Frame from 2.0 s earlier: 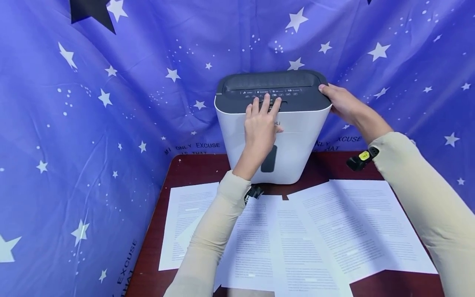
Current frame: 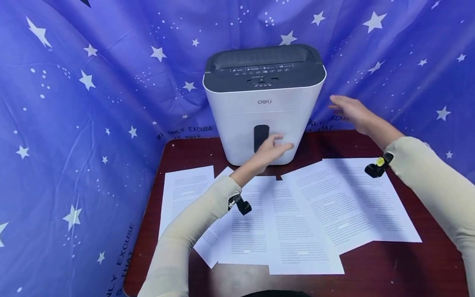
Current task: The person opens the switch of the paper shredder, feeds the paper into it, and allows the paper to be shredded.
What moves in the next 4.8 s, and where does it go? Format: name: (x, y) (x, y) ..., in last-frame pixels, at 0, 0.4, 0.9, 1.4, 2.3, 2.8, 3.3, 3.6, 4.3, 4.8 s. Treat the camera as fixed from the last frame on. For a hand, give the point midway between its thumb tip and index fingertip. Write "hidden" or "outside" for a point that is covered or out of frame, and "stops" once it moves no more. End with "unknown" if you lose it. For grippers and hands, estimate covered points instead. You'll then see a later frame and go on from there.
printed white paper sheet: (329, 204) (329, 204) (329, 204) (329, 199) (330, 198) (330, 198) (328, 199) (327, 199) (316, 190) (310, 187)
left hand: (295, 139) (297, 171) (289, 193) (289, 190) (291, 181) (295, 181) (301, 188) (304, 191) (295, 186) (288, 187)
right hand: (338, 95) (338, 131) (347, 169) (351, 183) (352, 184) (352, 182) (351, 183) (351, 181) (345, 181) (339, 183)

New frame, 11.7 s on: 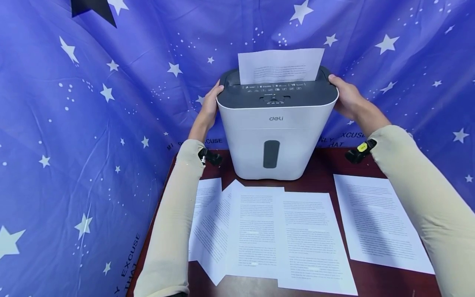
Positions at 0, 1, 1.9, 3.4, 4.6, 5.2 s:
left hand: (229, 81) (229, 81) (229, 81) (224, 95) (268, 194) (278, 206)

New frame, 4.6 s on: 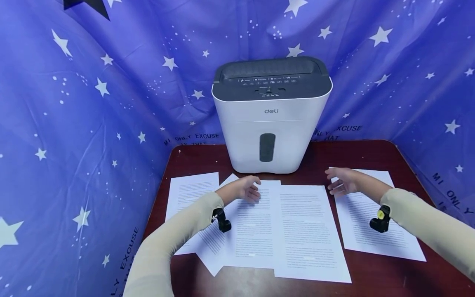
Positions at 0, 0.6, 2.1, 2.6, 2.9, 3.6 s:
printed white paper sheet: (307, 229) (307, 229) (301, 221) (300, 218) (298, 209) hidden
left hand: (265, 187) (274, 199) (276, 202) (274, 201) (272, 197) unknown
right hand: (336, 175) (340, 194) (328, 197) (328, 207) (328, 198) unknown

